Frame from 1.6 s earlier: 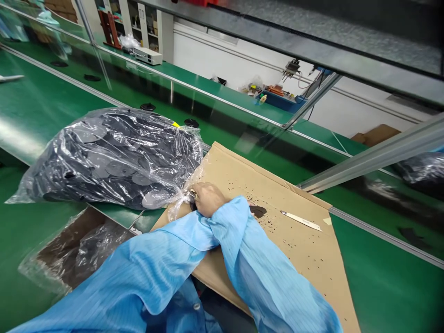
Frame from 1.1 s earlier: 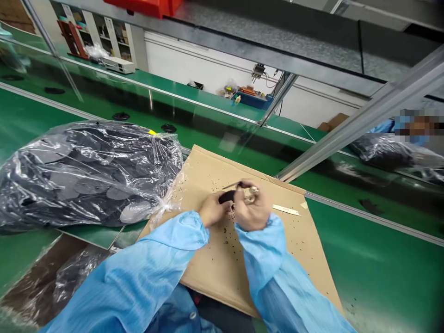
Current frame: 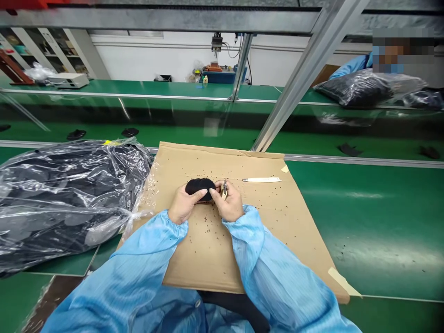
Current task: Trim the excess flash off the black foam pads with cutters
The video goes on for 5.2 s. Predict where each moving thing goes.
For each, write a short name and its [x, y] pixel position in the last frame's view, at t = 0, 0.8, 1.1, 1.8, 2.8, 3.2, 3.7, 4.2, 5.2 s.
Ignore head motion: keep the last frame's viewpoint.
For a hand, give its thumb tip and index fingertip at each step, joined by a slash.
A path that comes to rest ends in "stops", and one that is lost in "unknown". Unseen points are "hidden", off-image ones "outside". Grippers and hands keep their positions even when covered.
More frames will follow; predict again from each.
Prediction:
small metal cutters: [224, 190] [224, 191] [221, 191] [215, 199] [228, 185] [230, 185] [228, 187] [224, 187] [215, 188]
black oval foam pad: [201, 189] [202, 191] [199, 188] [201, 190] [181, 147] [170, 140] stops
left hand: [206, 190]/[205, 182] [209, 194]/[208, 189] [204, 188]/[204, 183] [200, 185]/[206, 189] [188, 147]/[185, 142] [216, 164]/[213, 159] [225, 192]/[221, 184] [226, 195]/[219, 183] [219, 191]/[217, 187]
right hand: [211, 189]/[213, 188] [206, 194]/[213, 187] [206, 192]/[209, 184] [208, 195]/[204, 193] [222, 183]/[220, 182] [224, 182]/[223, 181] [220, 184]/[220, 183] [214, 187]/[216, 182] [207, 193]/[209, 185]

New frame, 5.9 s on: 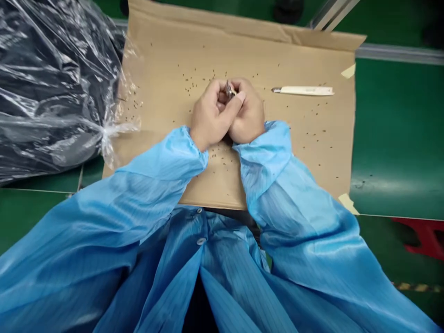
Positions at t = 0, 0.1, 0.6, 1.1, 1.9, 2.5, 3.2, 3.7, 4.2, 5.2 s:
right hand: [212, 99]/[220, 90] [211, 99]/[221, 91] [214, 101]/[222, 91] [211, 99]/[222, 91] [216, 101]/[221, 93] [212, 99]/[219, 94] [217, 99]/[218, 94] [218, 100]/[218, 97] [220, 108]/[210, 94] [224, 100]/[215, 92]

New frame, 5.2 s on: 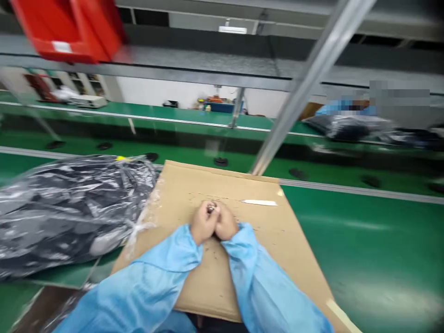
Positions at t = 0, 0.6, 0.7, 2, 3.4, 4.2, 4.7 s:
small metal cutters: [212, 207] [212, 205] [213, 205] hidden [232, 202] [220, 208] [223, 207]
black oval foam pad: [221, 162] [221, 162] [221, 162] hidden [206, 200] [202, 199] [200, 197]
left hand: [218, 208]/[217, 208] [220, 207]/[215, 205] [220, 207]/[216, 205] [220, 208]/[217, 202] [210, 197]/[206, 195] [205, 195]/[202, 191] [206, 193]/[200, 193]

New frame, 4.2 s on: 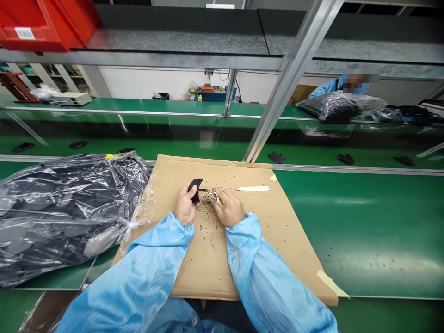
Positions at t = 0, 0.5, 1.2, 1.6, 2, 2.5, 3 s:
small metal cutters: [214, 197] [217, 196] [214, 198] [210, 201] [206, 205] stops
left hand: [198, 186]/[196, 182] [199, 184]/[193, 184] [196, 182]/[195, 184] [201, 186]/[201, 189] stops
right hand: [213, 199]/[212, 191] [214, 198]/[211, 192] [211, 200]/[208, 193] [208, 204]/[205, 195] [206, 206]/[204, 199] [208, 208]/[204, 202] [210, 209]/[204, 207]

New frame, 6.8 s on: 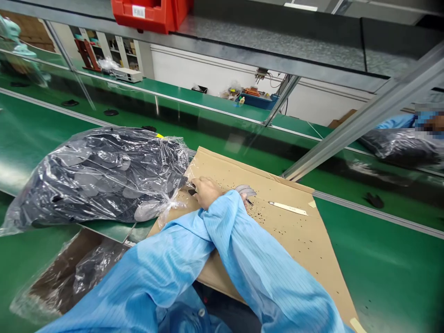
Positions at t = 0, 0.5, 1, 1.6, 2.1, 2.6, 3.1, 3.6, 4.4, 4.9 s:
small metal cutters: [190, 186] [283, 204] [272, 204] [272, 205] [272, 205] [269, 204] [269, 204] [266, 204] [270, 202] [261, 205]
black oval foam pad: hidden [243, 193] [245, 198] [248, 203] [239, 193] stops
black round foam pad: [191, 191] [264, 203] [258, 202] [256, 205] [251, 197] stops
right hand: [195, 194]/[191, 185] [267, 197]/[273, 196] [260, 199]/[263, 198] [263, 200]/[264, 199] [260, 200]/[264, 197] [258, 200]/[262, 196] [257, 200]/[261, 195] [255, 200]/[258, 195] [266, 199]/[258, 195] [252, 202]/[250, 197]

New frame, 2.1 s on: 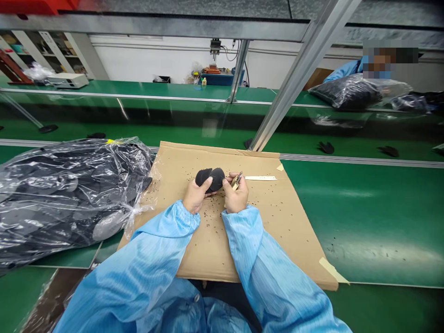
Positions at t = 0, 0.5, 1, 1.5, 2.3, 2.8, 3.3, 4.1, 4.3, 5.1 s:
small metal cutters: [237, 181] [234, 181] [234, 181] [231, 182] [232, 179] [226, 184] [232, 184] [225, 187] [229, 185] [226, 187]
right hand: [224, 179]/[229, 175] [222, 180]/[227, 175] [222, 180]/[226, 174] [219, 181]/[222, 175] [226, 178]/[222, 175] [215, 184]/[215, 179] [216, 184]/[224, 181] [213, 185]/[214, 179] [218, 182]/[219, 182] [213, 185]/[215, 181]

